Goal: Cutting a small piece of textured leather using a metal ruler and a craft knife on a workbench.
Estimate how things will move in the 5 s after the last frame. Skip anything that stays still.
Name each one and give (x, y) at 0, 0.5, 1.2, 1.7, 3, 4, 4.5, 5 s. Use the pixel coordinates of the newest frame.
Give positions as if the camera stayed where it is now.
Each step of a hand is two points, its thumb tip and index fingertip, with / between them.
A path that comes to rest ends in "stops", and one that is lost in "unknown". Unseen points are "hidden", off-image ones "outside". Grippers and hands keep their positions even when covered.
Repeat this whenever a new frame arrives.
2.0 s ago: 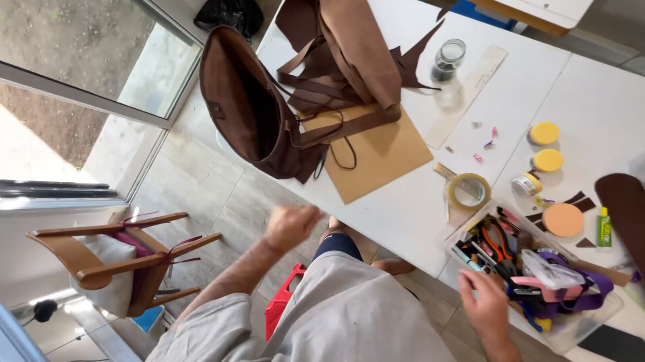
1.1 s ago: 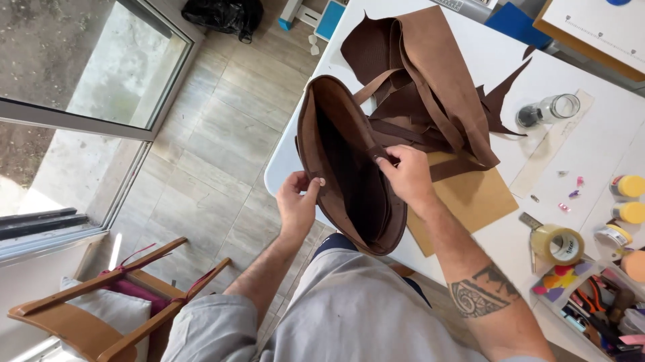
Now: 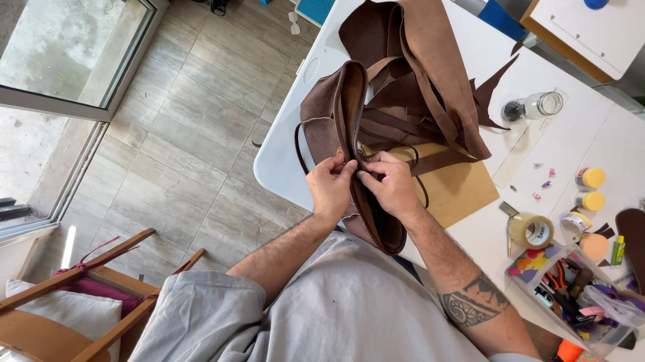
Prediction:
brown leather tote bag: (348, 151) (350, 170) (529, 231) (564, 248) (538, 218) stops
left hand: (357, 163)/(349, 160) (330, 90)/(353, 43) (484, 124)/(490, 142) (601, 138)/(608, 153) (603, 137)/(622, 121) (358, 136)/(359, 116) (366, 255)/(354, 248) (402, 225)/(404, 212)
right hand: (359, 173)/(359, 171) (381, 242)/(394, 209) (631, 312)/(629, 305) (625, 356)/(617, 352) (561, 311)/(560, 311) (413, 313)/(410, 313) (406, 322)/(404, 321) (428, 334)/(421, 337)

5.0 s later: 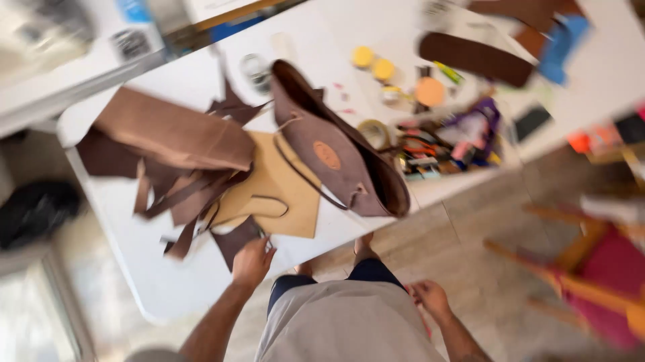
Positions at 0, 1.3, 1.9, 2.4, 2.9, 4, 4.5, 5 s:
large brown leather sheet: (169, 146) hidden hidden (116, 170) (130, 155) stops
small square leather piece: (236, 239) (222, 252) (252, 186) (243, 206) (249, 201) (213, 236) (266, 224) (271, 216)
thin leather strip: (270, 206) (270, 206) (237, 155) (280, 178) (280, 178) (253, 158) (271, 162) (271, 162)
right hand: (412, 283)/(410, 290) (198, 249)/(199, 210) (242, 179)/(228, 147) (250, 286)/(246, 274) (281, 215)/(278, 195) (278, 200)/(296, 179) (276, 225)/(280, 216) (289, 221)/(295, 220)

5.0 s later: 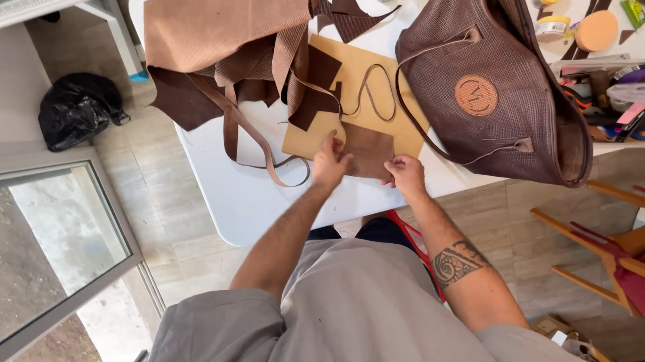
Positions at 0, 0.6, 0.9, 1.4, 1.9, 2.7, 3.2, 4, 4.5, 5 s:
small square leather piece: (367, 153) (370, 149) (378, 147) (359, 139) stops
black thread snips: (331, 179) (321, 175) (319, 180) hidden hidden (324, 183) (271, 118) (274, 122) stops
left hand: (350, 156)/(334, 131) (325, 186)/(316, 170) (369, 170)/(368, 140) (359, 178)/(355, 147) (338, 117)/(344, 100) (322, 193)/(316, 177) (274, 133)/(265, 122) (417, 161)/(418, 149) (566, 135)/(521, 90) (540, 135)/(529, 88)
right hand: (386, 162)/(390, 161) (406, 214)/(406, 211) (413, 211)/(413, 208) (433, 214)/(432, 210) (432, 210)/(432, 206) (422, 208)/(422, 206) (433, 218)/(433, 214) outside (576, 148)/(563, 143) (513, 119)/(517, 97)

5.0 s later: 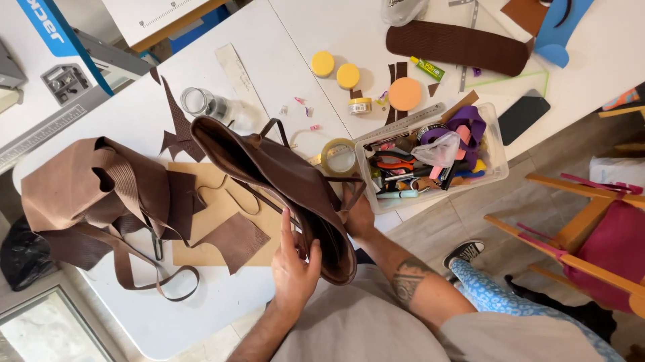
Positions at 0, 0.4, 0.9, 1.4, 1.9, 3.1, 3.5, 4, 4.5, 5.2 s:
slim silver pen: hidden hidden (372, 277) (360, 307) (348, 335) hidden outside outside outside outside
left hand: (313, 243)/(284, 211) (314, 274)/(282, 241) (232, 300)/(220, 277) (177, 244)/(177, 237) (223, 280)/(198, 265) outside outside outside outside outside
right hand: (340, 201)/(341, 178) (349, 213)/(350, 208) (358, 290)/(364, 289) (329, 333)/(337, 339) (336, 337)/(335, 336) outside outside outside outside outside

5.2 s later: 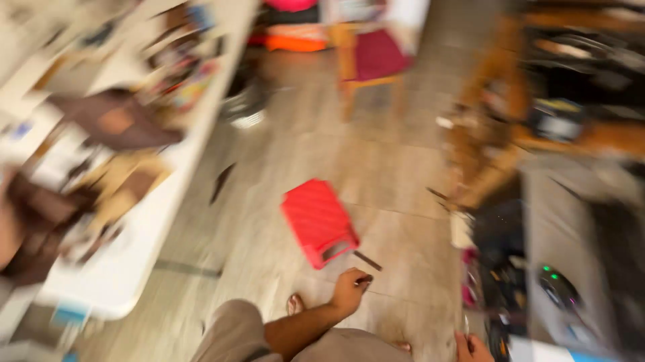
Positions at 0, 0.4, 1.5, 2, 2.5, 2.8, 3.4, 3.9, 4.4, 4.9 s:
brown leather tote bag: (116, 121) (116, 121) (116, 121) (130, 125) (128, 114) (139, 75) outside (185, 6) (205, 40) (205, 40)
silver thread snips: (363, 281) (200, 288) hidden hidden hidden outside hidden hidden (152, 29) (190, 85)
slim silver pen: (467, 327) (312, 279) (194, 123) (157, 93) (159, 52) (185, 12) outside outside (233, 8) (135, 33)
left hand: (364, 287)/(369, 284) (232, 295)/(242, 283) (162, 203)/(166, 205) (51, 109)/(48, 120) (23, 99)/(29, 103) (22, 30)/(22, 30) outside outside/(136, 9) (166, 42)/(168, 46) (198, 92)/(194, 94)
right hand: (456, 333)/(457, 352) (311, 271)/(310, 275) (192, 126)/(195, 134) (152, 100)/(155, 89) (153, 60)/(150, 54) (181, 22)/(174, 19) outside outside (229, 9)/(233, 12) (133, 35)/(133, 34)

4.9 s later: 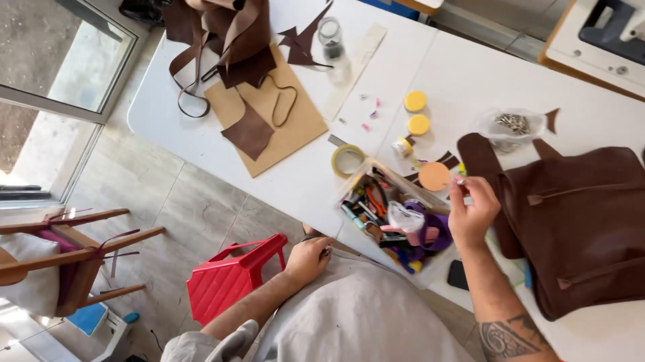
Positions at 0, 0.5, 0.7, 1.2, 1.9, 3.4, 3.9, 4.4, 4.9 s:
silver thread snips: (324, 252) (241, 202) (208, 191) (253, 107) (270, 93) stops
slim silver pen: (456, 181) (369, 114) (356, 97) (290, 164) (319, 213) hidden hidden (318, 177) (302, 180)
left hand: (328, 252)/(333, 241) (242, 204)/(247, 195) (212, 194)/(216, 186) (253, 119)/(256, 112) (261, 153)/(269, 143) unknown
right hand: (451, 177)/(454, 177) (377, 117)/(382, 119) (363, 102)/(364, 102) (281, 174)/(282, 166) (312, 213)/(313, 209) unknown

